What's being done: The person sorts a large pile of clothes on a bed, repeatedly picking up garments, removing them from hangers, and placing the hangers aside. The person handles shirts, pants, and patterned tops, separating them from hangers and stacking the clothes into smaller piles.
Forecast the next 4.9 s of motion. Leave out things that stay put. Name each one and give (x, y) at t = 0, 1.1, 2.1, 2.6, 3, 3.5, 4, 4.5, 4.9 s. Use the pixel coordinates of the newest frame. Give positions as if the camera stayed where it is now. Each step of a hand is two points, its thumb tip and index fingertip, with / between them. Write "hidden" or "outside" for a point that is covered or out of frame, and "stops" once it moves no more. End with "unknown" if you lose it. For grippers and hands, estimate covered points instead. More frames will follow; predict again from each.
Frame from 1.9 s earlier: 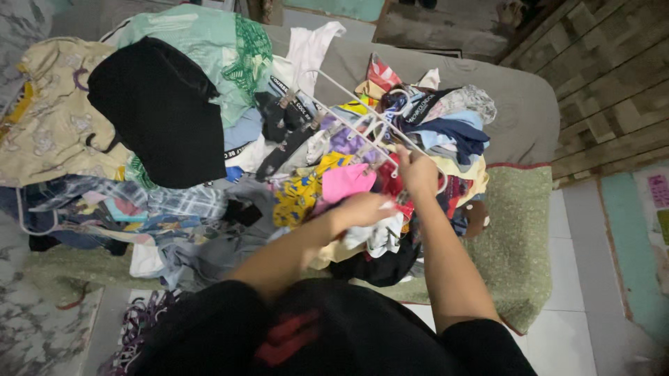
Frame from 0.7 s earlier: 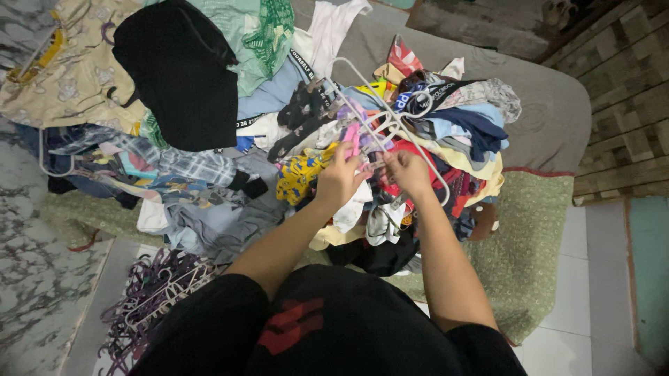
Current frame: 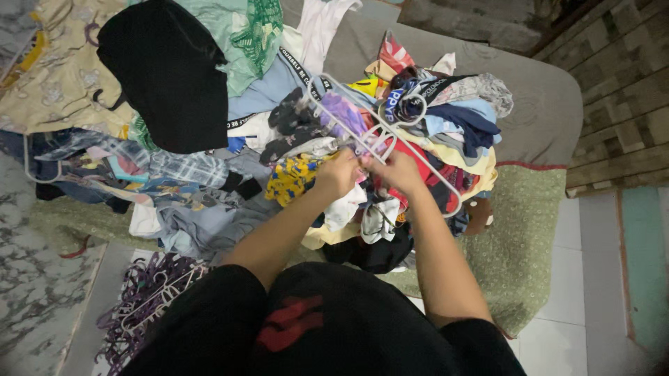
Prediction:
white clip hanger: (385, 144) (387, 157) (394, 195) (410, 207) (451, 196) (502, 254) (532, 303) (574, 242) (523, 202)
bunch of small colorful clothes: (319, 155) (321, 154) (318, 160) (320, 159) (333, 161) (377, 142) (418, 125) (456, 108) (442, 109)
left hand: (355, 175)/(360, 165) (356, 164)/(343, 152) (352, 183)/(352, 168) (355, 167)/(351, 150) (344, 141)/(335, 127) unknown
right hand: (366, 164)/(374, 163) (376, 195)/(389, 184) (365, 163)/(377, 161) (362, 160)/(369, 154) (403, 129)/(402, 134) (480, 167)/(474, 176) (511, 219)/(507, 220) (501, 151)/(515, 141) (437, 117)/(443, 96)

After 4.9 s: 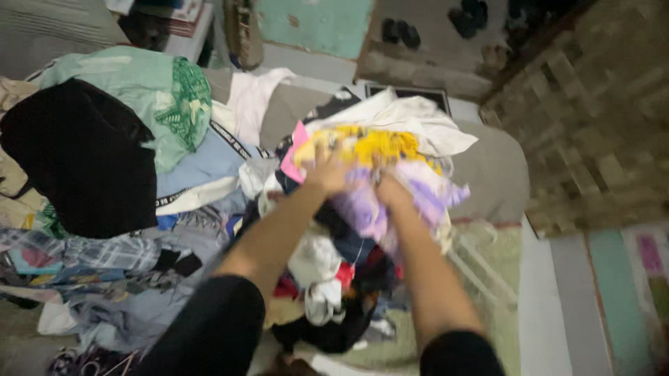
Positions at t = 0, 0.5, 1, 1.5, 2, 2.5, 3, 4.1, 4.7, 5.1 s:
white clip hanger: (470, 261) (429, 235) (426, 191) (120, 263) outside hidden hidden hidden hidden hidden
black garment: (84, 157) (84, 157) (84, 157) (84, 157) (84, 157) (46, 167) (67, 153) (241, 242) (348, 171) (361, 188)
black hanger: (18, 190) (18, 190) (18, 190) (18, 190) (18, 190) (18, 190) hidden (293, 252) (430, 308) (338, 271)
left hand: (352, 186)/(356, 162) (331, 190)/(337, 180) (334, 186)/(343, 156) (69, 281)/(78, 261) outside (18, 250)/(12, 240) (46, 201)/(34, 201) (154, 181)/(162, 176) (362, 146)/(357, 102) (315, 239)/(317, 206)
right hand: (372, 176)/(376, 154) (353, 186)/(357, 183) (274, 197)/(273, 175) (185, 271)/(121, 219) (2, 371)/outside (31, 261)/(35, 231) (58, 236)/(77, 210) (274, 249)/(280, 237) (514, 286)/(477, 263) (333, 240)/(345, 250)

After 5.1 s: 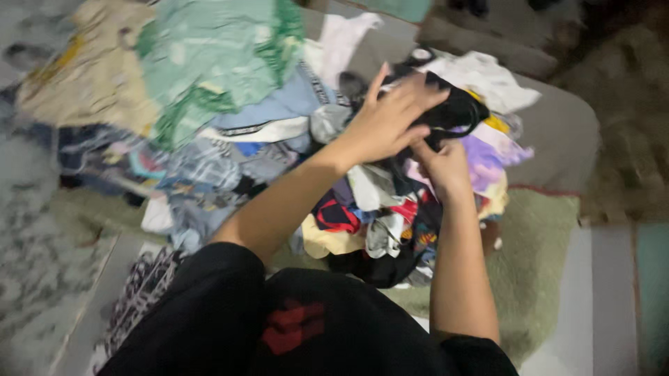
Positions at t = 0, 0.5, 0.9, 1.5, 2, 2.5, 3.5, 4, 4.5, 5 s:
black garment: (439, 107) (441, 93) stops
black hanger: (444, 134) (157, 167) (3, 359) hidden hidden hidden hidden hidden hidden hidden
green patterned shorts: (217, 57) (217, 57) (217, 57) (217, 57) (211, 46) (202, 37) (331, 151) (427, 132) (384, 144) (384, 144)
purple hanger: (106, 46) (106, 46) (106, 46) (106, 46) (106, 46) (137, 65) (398, 97) (601, 94) (458, 106) (230, 172)
left hand: (415, 123)/(426, 89) (166, 147)/(134, 128) (53, 214)/(10, 206) (158, 111)/(141, 98) (156, 106)/(147, 98) (206, 99)/(197, 91) (286, 80)/(291, 80) (432, 16)/(437, 28) (361, 72)/(350, 48) (198, 162)/(193, 162)
right hand: (420, 137)/(426, 151) (261, 150)/(264, 155) (147, 231)/(140, 226) (178, 88)/(181, 75) (201, 94)/(205, 88) (199, 88)/(209, 66) (412, 116)/(398, 110) outside (464, 94)/(457, 100) (282, 164)/(290, 161)

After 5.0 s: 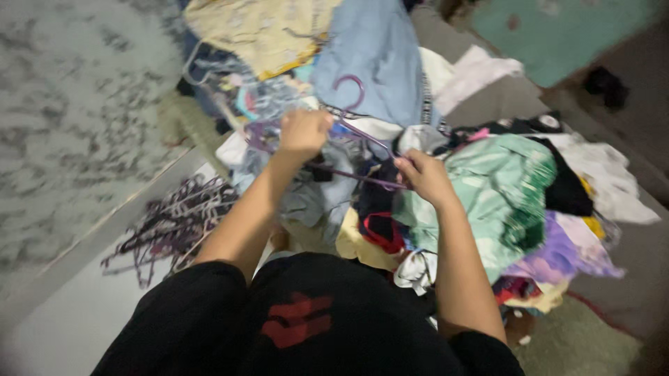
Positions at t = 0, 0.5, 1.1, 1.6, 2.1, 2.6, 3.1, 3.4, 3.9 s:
light blue shorts with lettered trim: (371, 57) (371, 57) (381, 36) (382, 37) (405, 74) (487, 111) (502, 151) (470, 170) (454, 113)
left hand: (333, 119)/(327, 117) (238, 94)/(214, 71) (334, 86)/(328, 76) (342, 91)/(336, 83) (371, 120)/(379, 98) (414, 133)/(436, 115) (436, 153)/(464, 137) (426, 194)/(440, 187) (453, 73)/(442, 67)
right hand: (395, 162)/(400, 163) (265, 149)/(264, 143) (349, 91)/(349, 97) (358, 89)/(356, 92) (398, 66)/(424, 48) (479, 119)/(484, 105) (510, 131)/(510, 149) (521, 143)/(521, 154) (499, 150)/(498, 164)

